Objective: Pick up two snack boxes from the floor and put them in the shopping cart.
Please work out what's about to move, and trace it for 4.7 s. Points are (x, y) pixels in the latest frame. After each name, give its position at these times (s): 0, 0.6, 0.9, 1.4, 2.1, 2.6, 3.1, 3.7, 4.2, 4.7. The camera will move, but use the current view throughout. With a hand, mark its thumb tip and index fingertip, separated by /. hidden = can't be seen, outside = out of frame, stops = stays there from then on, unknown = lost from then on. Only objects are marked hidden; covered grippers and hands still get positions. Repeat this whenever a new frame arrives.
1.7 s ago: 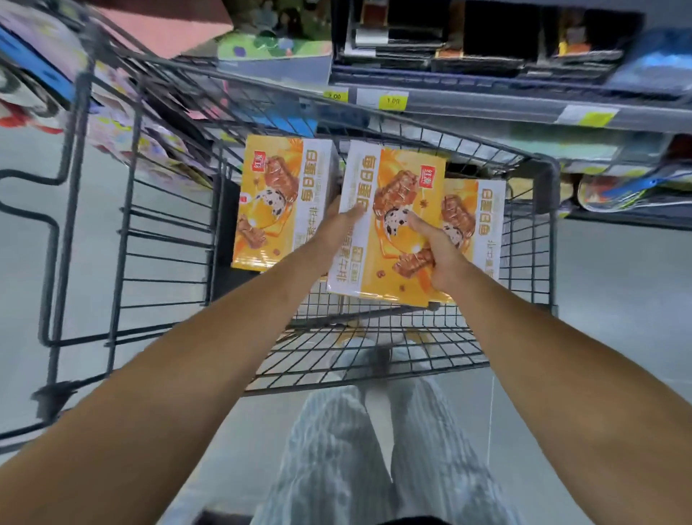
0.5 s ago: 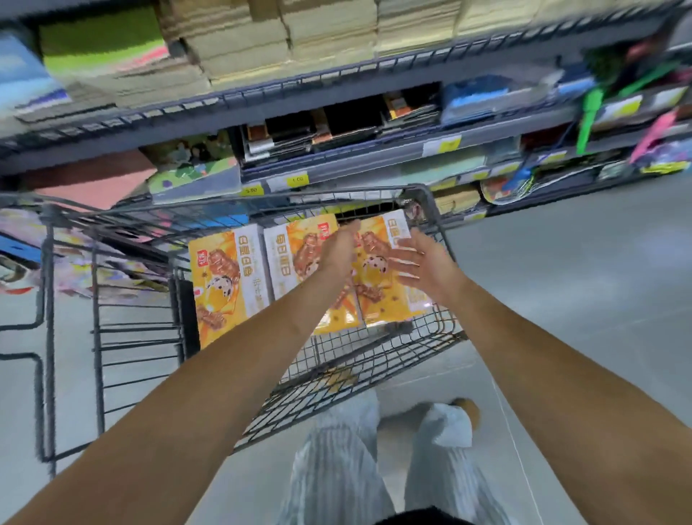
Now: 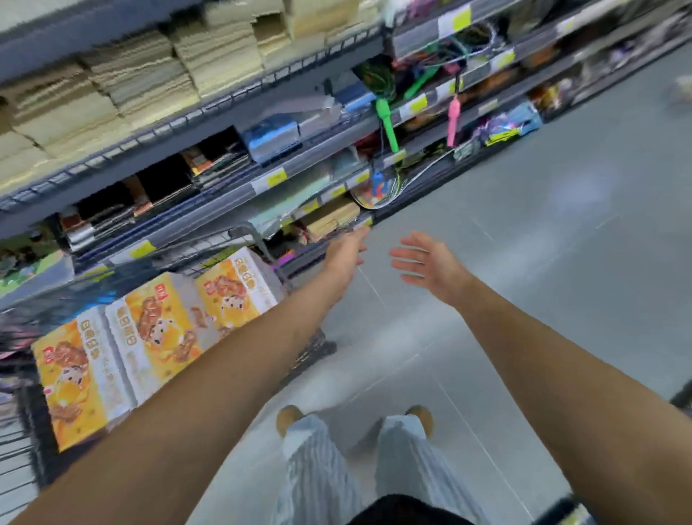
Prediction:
left hand: (368, 226)/(367, 235) (614, 168)/(592, 181) outside outside outside outside outside outside outside outside
right hand: (409, 233)/(397, 243) (659, 196)/(645, 202) outside outside outside outside outside outside outside outside

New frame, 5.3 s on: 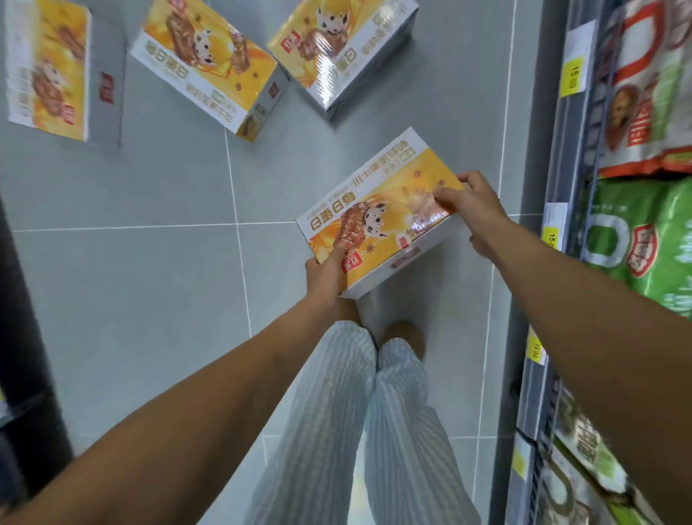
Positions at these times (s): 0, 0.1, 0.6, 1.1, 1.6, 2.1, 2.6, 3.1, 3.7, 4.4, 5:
yellow and white snack box: (383, 211) (372, 207) (158, 167) hidden hidden hidden outside outside outside outside outside
left hand: (343, 245)/(331, 255) (329, 243)/(316, 254) (24, 261)/(69, 297) unknown
right hand: (435, 196)/(445, 184) (430, 183)/(440, 169) unknown

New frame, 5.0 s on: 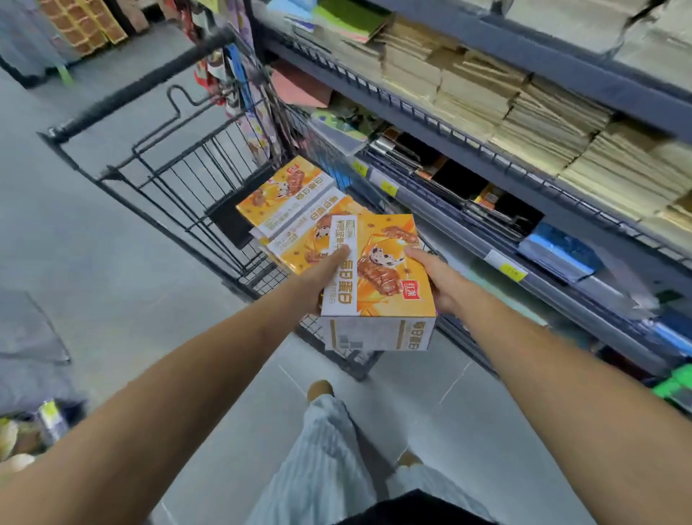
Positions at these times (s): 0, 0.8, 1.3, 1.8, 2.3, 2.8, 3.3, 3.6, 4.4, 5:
left hand: (350, 250)/(348, 277) (357, 247)/(358, 259) (362, 247)/(355, 260) (382, 241)/(367, 239) (515, 351)/(501, 350) outside unknown
right hand: (399, 250)/(389, 263) (390, 269)/(390, 275) (387, 270)/(388, 278) (412, 264)/(413, 272) (553, 397)/(532, 385) outside unknown

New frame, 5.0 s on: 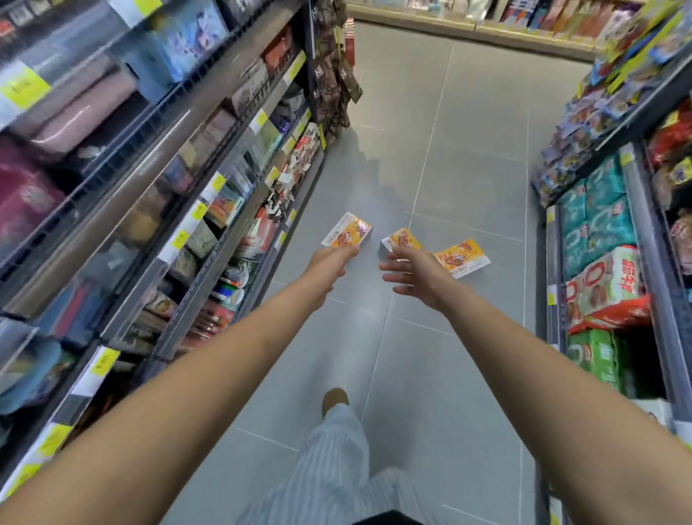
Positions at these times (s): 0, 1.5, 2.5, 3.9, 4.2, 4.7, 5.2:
yellow and white snack box: (347, 233) (347, 233) (352, 234) (308, 210) (288, 273) outside outside
left hand: (358, 246)/(353, 246) (352, 198)/(345, 203) (344, 228)/(342, 232) (280, 209)/(289, 230) (256, 288)/(268, 302) outside outside
right hand: (391, 251)/(388, 259) (370, 210)/(369, 211) (353, 234)/(356, 241) (305, 191)/(305, 205) (278, 251)/(284, 265) outside outside

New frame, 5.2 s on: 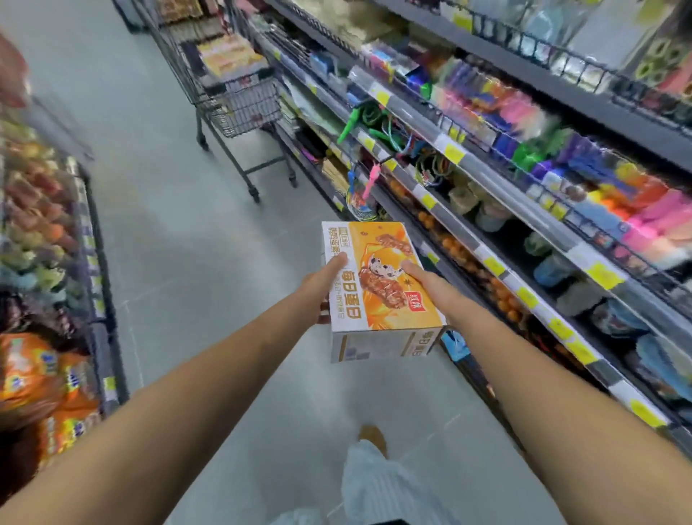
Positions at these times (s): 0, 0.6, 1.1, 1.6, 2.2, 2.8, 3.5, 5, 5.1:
yellow and white snack box: (381, 286) (277, 198) (223, 140) (189, 92) (143, 56) (183, 34) (225, 55) (239, 59) (239, 59)
left hand: (347, 257)/(349, 281) (232, 166)/(243, 185) (172, 97)/(184, 117) (139, 45)/(152, 62) (91, 7)/(100, 19) outside (194, 3)/(191, 9) (214, 15)/(221, 27) (213, 21)/(221, 33)
right hand: (398, 261)/(391, 283) (268, 158)/(278, 186) (208, 96)/(217, 120) (175, 48)/(181, 65) (123, 9)/(128, 25) outside/(172, 7) (206, 5)/(216, 26) (217, 27)/(219, 35) (216, 34)/(218, 42)

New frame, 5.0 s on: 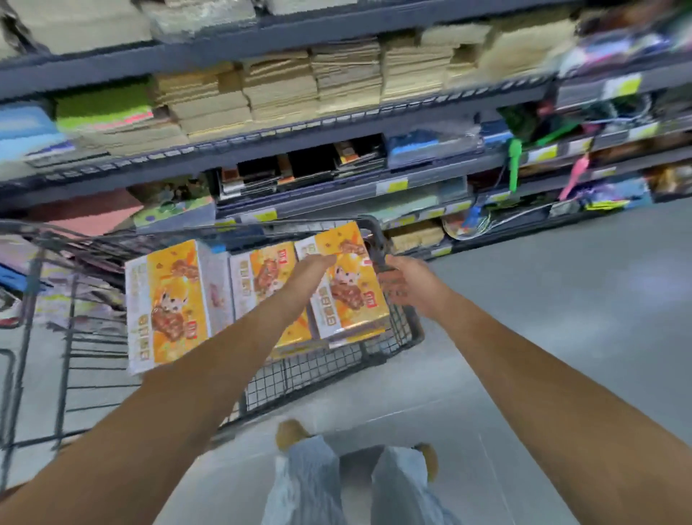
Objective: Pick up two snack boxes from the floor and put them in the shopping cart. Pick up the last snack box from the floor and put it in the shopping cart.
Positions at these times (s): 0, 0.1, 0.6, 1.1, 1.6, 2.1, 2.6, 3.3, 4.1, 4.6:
left hand: (336, 254)/(326, 258) (390, 254)/(376, 258) (632, 248)/(610, 250) outside outside outside outside outside outside outside
right hand: (383, 256)/(383, 262) (432, 258)/(428, 264) (651, 269)/(632, 271) outside outside outside outside outside outside outside

